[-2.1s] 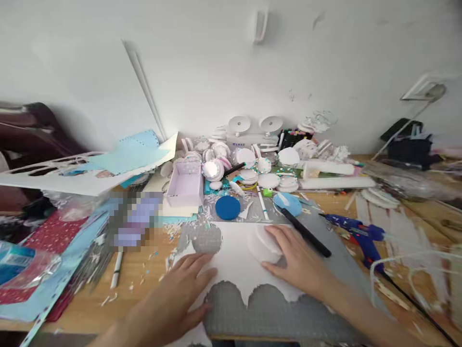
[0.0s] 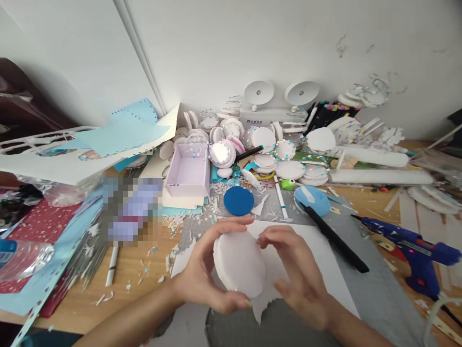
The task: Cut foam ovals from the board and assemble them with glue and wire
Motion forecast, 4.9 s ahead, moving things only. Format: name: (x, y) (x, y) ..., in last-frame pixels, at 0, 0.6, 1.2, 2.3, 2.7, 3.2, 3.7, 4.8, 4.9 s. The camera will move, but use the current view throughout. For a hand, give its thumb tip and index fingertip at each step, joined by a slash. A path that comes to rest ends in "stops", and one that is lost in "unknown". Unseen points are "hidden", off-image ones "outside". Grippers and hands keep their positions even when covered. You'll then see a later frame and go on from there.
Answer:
white foam oval: (238, 263) (252, 247) (257, 254) (252, 278) (241, 250) (238, 247) (238, 246) (241, 240) (240, 240)
white foam oval: (243, 265) (254, 252) (259, 259) (257, 281) (247, 251) (245, 249) (244, 248) (248, 237) (249, 238)
black utility knife: (334, 238) (334, 238) (334, 238) (334, 238) (326, 229) (336, 225) (322, 206) (285, 267) (281, 266)
left hand: (251, 312)/(247, 231) (247, 258)/(256, 232) (246, 266)/(256, 252) (245, 321)/(269, 263) (242, 272)/(252, 225) (241, 258)/(249, 221) (243, 267)/(244, 211) (254, 265)/(244, 216) (249, 264)/(244, 214)
right hand: (275, 278)/(266, 238) (268, 262)/(262, 254) (276, 269)/(271, 265) (268, 266)/(260, 243) (326, 232)/(328, 223) (351, 244)/(344, 235) (330, 225)/(321, 227) (285, 271)/(273, 240) (282, 274)/(272, 241)

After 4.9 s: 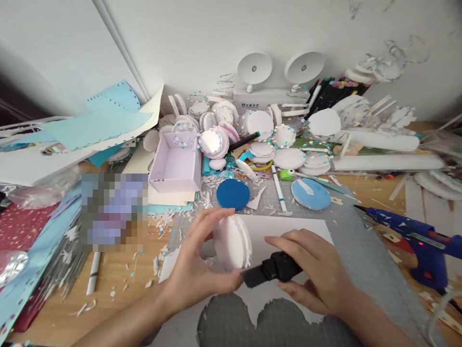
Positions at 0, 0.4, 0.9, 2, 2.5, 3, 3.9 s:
white foam oval: (231, 244) (226, 250) (225, 252) (225, 243) (237, 245) (247, 260) (232, 257)
black utility knife: (278, 268) (271, 270) (274, 267) (282, 262) (290, 242) (286, 244) (269, 277)
left hand: (242, 270)/(236, 214) (236, 284)/(229, 223) (249, 290)/(229, 220) (249, 277)/(224, 212) (255, 279)/(236, 214) (260, 323)/(252, 222) (237, 282)/(235, 224)
right hand: (279, 281)/(268, 242) (274, 282)/(265, 248) (277, 279)/(268, 245) (284, 274)/(276, 251) (259, 234)/(273, 233) (269, 249)/(274, 248) (264, 289)/(265, 270)

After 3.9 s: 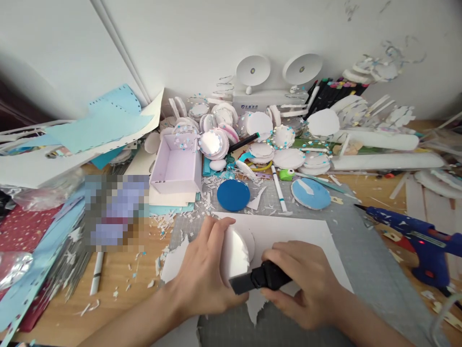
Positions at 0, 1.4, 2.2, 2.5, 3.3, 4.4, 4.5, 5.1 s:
white foam oval: (233, 256) (233, 261) (234, 266) (233, 258) (231, 260) (231, 269) (231, 266) (232, 279)
black utility knife: (269, 276) (266, 275) (267, 275) (265, 275) (269, 267) (280, 265) (274, 276) (273, 280)
left hand: (238, 282)/(235, 224) (233, 280)/(235, 234) (231, 285)/(237, 237) (234, 272)/(233, 228) (233, 272)/(231, 229) (234, 290)/(239, 239) (232, 288)/(238, 239) (225, 306)/(250, 255)
right hand: (265, 288)/(265, 270) (261, 287)/(264, 266) (264, 283)/(267, 263) (261, 284)/(265, 262) (267, 274)/(269, 257) (278, 271)/(278, 255) (273, 284)/(273, 265) (270, 296)/(270, 276)

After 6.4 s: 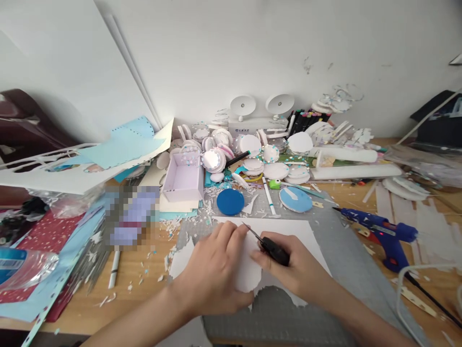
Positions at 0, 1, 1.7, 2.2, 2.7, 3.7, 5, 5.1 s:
white foam oval: (243, 265) (249, 273) (242, 236) (247, 244) (248, 245) (250, 251) (248, 244) (248, 245)
black utility knife: (271, 249) (287, 262) (276, 234) (263, 259) (263, 255) (264, 250) (261, 255) (261, 257)
left hand: (244, 285)/(251, 232) (263, 310)/(255, 235) (248, 264)/(245, 208) (251, 291)/(250, 220) (253, 289)/(253, 225) (249, 301)/(255, 221) (250, 282)/(254, 221) (249, 284)/(255, 223)
right hand: (250, 252)/(271, 264) (261, 260)/(270, 268) (268, 238)/(271, 239) (258, 265)/(263, 262) (258, 261)/(264, 258) (258, 255)/(264, 251) (256, 261)/(264, 257) (256, 262)/(264, 258)

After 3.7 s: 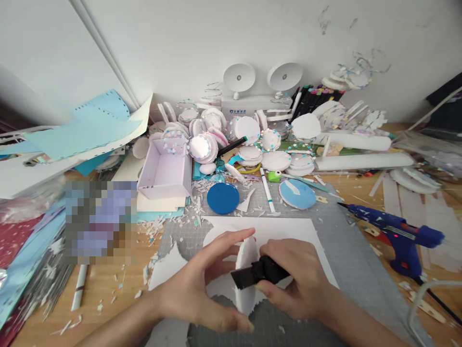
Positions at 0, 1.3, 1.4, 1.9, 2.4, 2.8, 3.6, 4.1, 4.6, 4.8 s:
white foam oval: (246, 275) (243, 263) (244, 264) (243, 268) (246, 272) (237, 267) (243, 262) (244, 262) (245, 268) (241, 271)
black utility knife: (264, 271) (261, 279) (261, 281) (265, 275) (264, 277) (287, 244) (267, 269) (259, 280) (261, 276) (271, 257)
left hand: outside/(253, 233) (246, 314)/(252, 231) (245, 319)/(253, 234) (241, 325)/(253, 236) (245, 332)/(255, 238) (237, 327)/(244, 232) (246, 315)/(248, 223) (246, 317)/(250, 233) (248, 321)/(252, 235) (245, 327)/(250, 236)
right hand: (258, 283)/(263, 268) (255, 292)/(265, 277) (255, 293)/(264, 278) (258, 284)/(264, 270) (257, 286)/(264, 273) (278, 247)/(278, 239) (259, 278)/(266, 267) (251, 289)/(265, 280) (252, 286)/(266, 276) (263, 264)/(269, 257)

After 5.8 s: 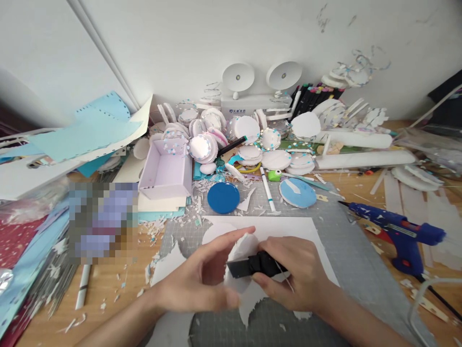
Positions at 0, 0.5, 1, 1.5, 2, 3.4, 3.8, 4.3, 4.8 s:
white foam oval: (240, 263) (243, 258) (243, 262) (242, 267) (245, 268) (245, 253) (237, 256) (225, 257) (226, 261)
black utility knife: (262, 265) (261, 272) (262, 269) (280, 245) (265, 266) (286, 227) (271, 240) (266, 268) (264, 270)
left hand: (244, 315)/(253, 231) (250, 305)/(248, 228) (249, 311)/(251, 230) (239, 328)/(247, 229) (242, 322)/(257, 238) (241, 284)/(242, 220) (250, 296)/(242, 219) (229, 283)/(234, 221) (226, 288)/(232, 224)
right hand: (253, 274)/(259, 261) (253, 281)/(263, 271) (255, 279)/(265, 268) (274, 250)/(275, 243) (259, 273)/(266, 260) (271, 227)/(271, 225) (253, 242)/(256, 253) (259, 280)/(270, 267) (258, 279)/(269, 268)

